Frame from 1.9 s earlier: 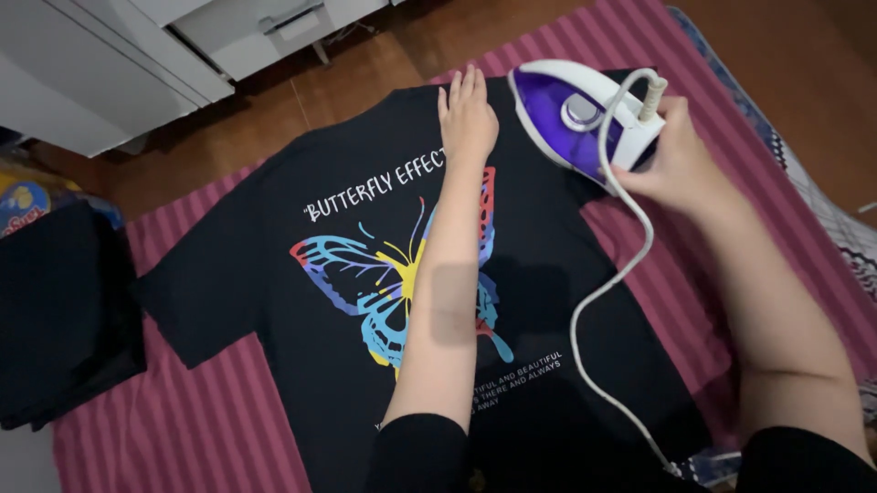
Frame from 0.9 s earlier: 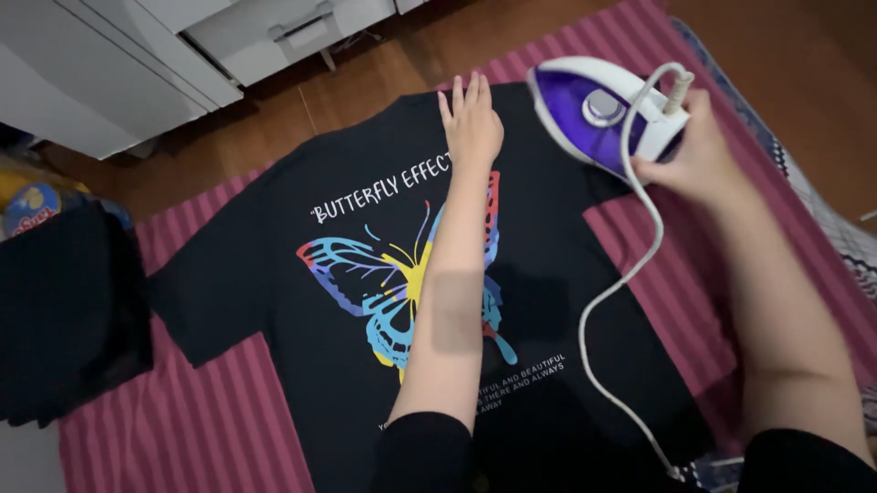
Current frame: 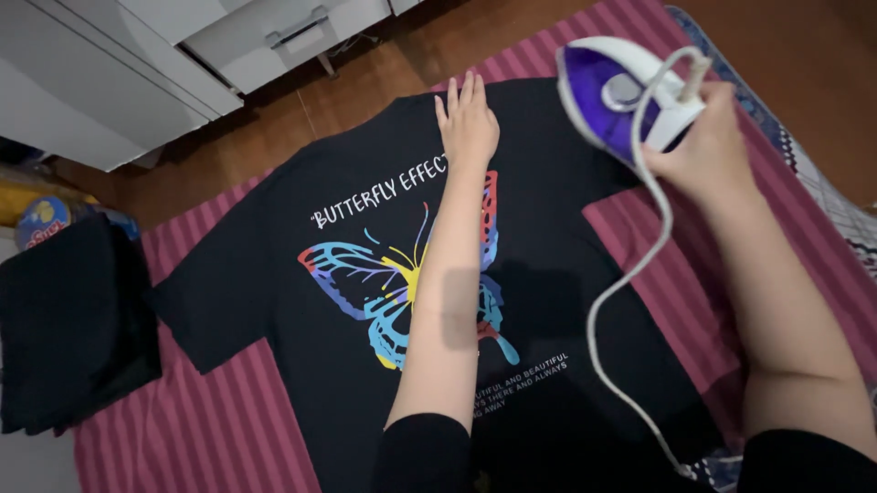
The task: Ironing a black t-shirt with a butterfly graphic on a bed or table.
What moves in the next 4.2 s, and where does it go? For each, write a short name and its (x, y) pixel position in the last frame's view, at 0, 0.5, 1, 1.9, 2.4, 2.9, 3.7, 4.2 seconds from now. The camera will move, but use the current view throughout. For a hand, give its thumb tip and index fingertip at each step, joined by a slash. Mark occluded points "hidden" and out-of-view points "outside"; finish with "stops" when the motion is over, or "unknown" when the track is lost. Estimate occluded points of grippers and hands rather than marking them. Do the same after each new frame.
purple and white iron: (623, 101) (637, 119) (579, 134) (693, 142) (497, 168) (228, 319) (226, 313) (157, 332)
left hand: (485, 110)/(476, 77) (485, 110)/(478, 77) (484, 112)/(476, 79) (417, 124)/(416, 94) (167, 346)/(154, 338) (186, 336)/(160, 326) (175, 342)/(155, 328) (177, 378)/(147, 372)
right hand: (635, 151)/(698, 96) (660, 170)/(706, 104) (593, 182)/(639, 124) (697, 183)/(758, 143) (554, 207)/(573, 147) (268, 342)/(263, 278) (271, 343)/(262, 279) (201, 350)/(188, 291)

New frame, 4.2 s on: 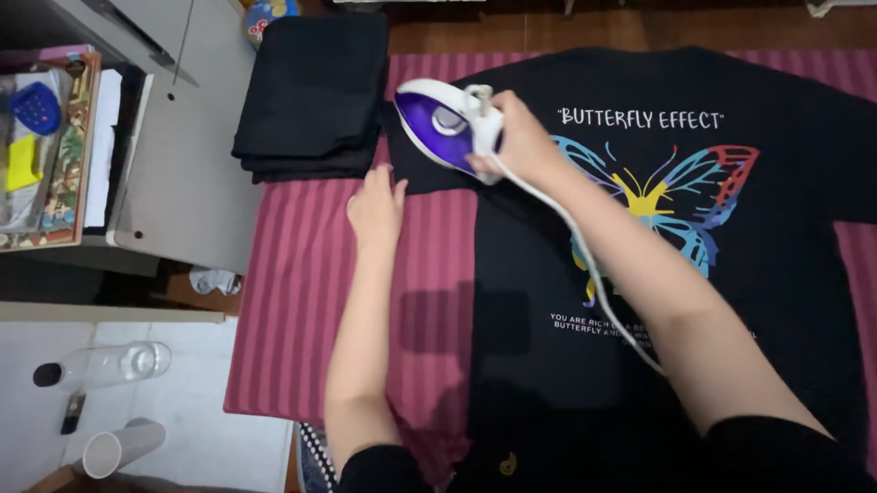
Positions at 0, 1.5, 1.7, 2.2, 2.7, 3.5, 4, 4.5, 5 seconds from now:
purple and white iron: (447, 126) (413, 167) (411, 148) (510, 89) (501, 154) (435, 106) (439, 165) (419, 144) (500, 88)
left hand: (403, 181)/(388, 163) (355, 167)/(363, 156) (351, 166)/(361, 156) (410, 188)/(406, 175) (406, 188)/(404, 181) (379, 175)/(381, 174) (379, 177)/(382, 175) (375, 173)/(378, 171) (406, 186)/(403, 172)
right hand: (470, 161)/(489, 106) (412, 218)/(449, 167) (409, 200)/(446, 151) (511, 131)/(551, 84) (526, 195)/(551, 139) (445, 146)/(470, 95) (458, 207)/(485, 155) (417, 198)/(450, 152) (504, 128)/(541, 83)

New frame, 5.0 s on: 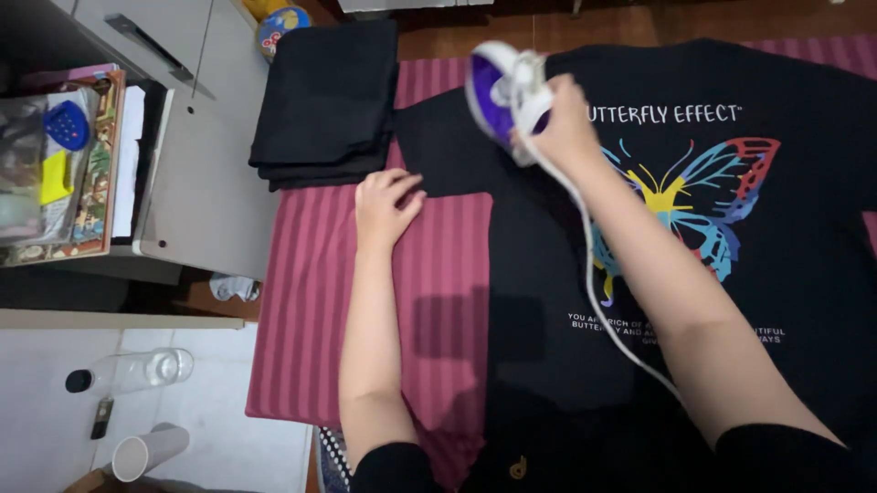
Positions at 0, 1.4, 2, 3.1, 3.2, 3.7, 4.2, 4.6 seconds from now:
purple and white iron: (507, 96) (439, 135) (497, 139) (579, 150) (586, 120) (575, 216) (552, 116) (554, 176)
left hand: (417, 195)/(414, 182) (388, 179)/(388, 164) (387, 181)/(390, 167) (510, 351)/(486, 308) (512, 352)/(487, 309) (468, 214)/(472, 193) (475, 196)/(479, 189) (458, 189)/(461, 179)
right hand: (512, 135)/(548, 90) (456, 172)/(477, 122) (507, 173)/(536, 128) (621, 186)/(634, 133) (610, 150)/(633, 98) (589, 275)/(622, 221) (530, 150)/(580, 117) (550, 223)/(588, 186)

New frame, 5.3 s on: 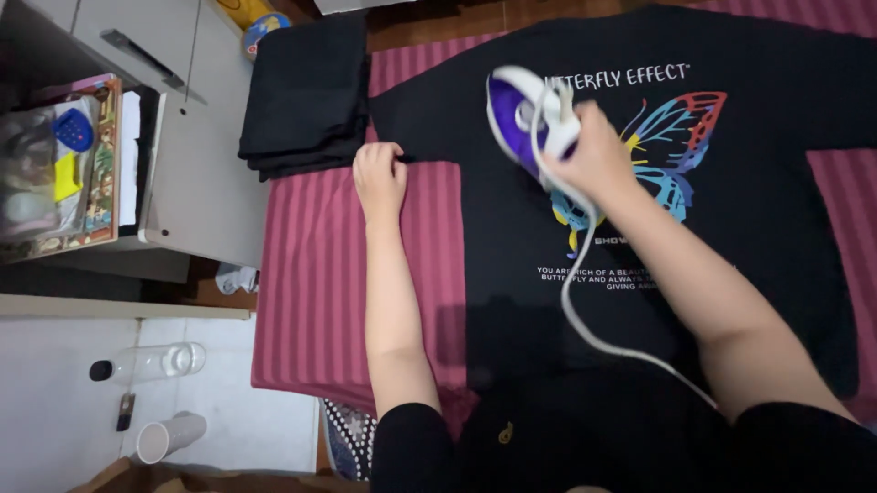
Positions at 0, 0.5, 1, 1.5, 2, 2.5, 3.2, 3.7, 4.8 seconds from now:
purple and white iron: (529, 120) (524, 95) (670, 269) (755, 129) (752, 127) (812, 323) (525, 225) (599, 282) (787, 281)
left hand: (396, 162)/(396, 154) (406, 172)/(409, 155) (440, 174)/(442, 152) (523, 292)/(503, 251) (506, 292)/(487, 258) (473, 363)/(454, 325) (464, 364)/(449, 342) (466, 362)/(454, 338) (458, 340)/(455, 339)
right hand: (540, 155)/(574, 114) (545, 126)/(567, 81) (711, 332)/(739, 270) (773, 172)/(830, 123) (779, 169)/(818, 126) outside (583, 247)/(577, 199) (689, 320)/(663, 270) (823, 256)/(825, 243)

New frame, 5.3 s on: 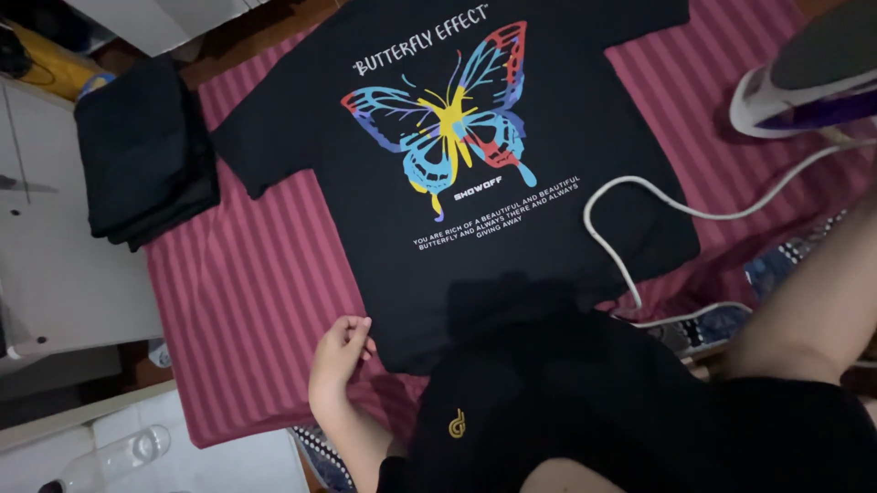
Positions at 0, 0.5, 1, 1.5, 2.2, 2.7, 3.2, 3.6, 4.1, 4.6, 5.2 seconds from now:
purple and white iron: (691, 130) (762, 89) stops
black butterfly t-shirt: (459, 141) (459, 141) (462, 144) (442, 68) (444, 52) (461, 94) (463, 91) (463, 98) (473, 103) (473, 103) (455, 77)
left hand: (366, 319)/(369, 325) (354, 289)/(349, 286) (319, 158)/(300, 140) (244, 51)/(220, 34) (284, 22)/(275, 16) (435, 110)/(429, 84) (377, 254)/(371, 241) (343, 257)/(342, 244) (400, 230)/(372, 199) (385, 43)/(373, 11) (315, 75)/(299, 80)

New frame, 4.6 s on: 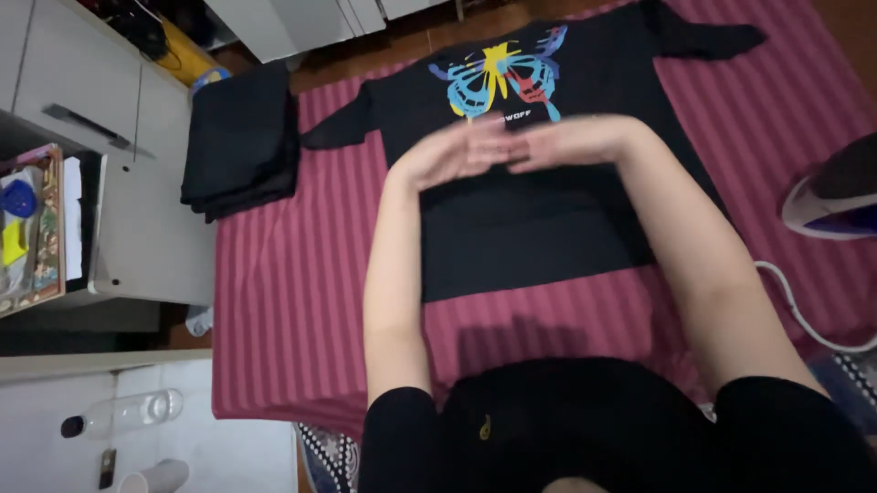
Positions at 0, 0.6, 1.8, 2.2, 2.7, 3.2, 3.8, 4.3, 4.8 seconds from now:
purple and white iron: (836, 192) (836, 192) (836, 192) (836, 192) (836, 192) (836, 192) (836, 192) (801, 197) (695, 133)
black butterfly t-shirt: (528, 171) (516, 151) (528, 164) stops
left hand: (459, 115)/(454, 88) (394, 132)/(380, 134) (468, 173)/(459, 178) (513, 188)/(520, 160) (506, 272)/(500, 254) (442, 292)/(441, 288) (441, 225)/(436, 212) (430, 203)/(404, 179) (428, 202)/(401, 178)
right hand: (527, 152)/(513, 111) (630, 73)/(644, 71) (638, 103)/(643, 82) (541, 279)/(538, 274) (619, 284)/(616, 261) (699, 251)/(693, 244) (792, 287)/(798, 271) (794, 203)/(809, 157) (713, 111)/(708, 102)

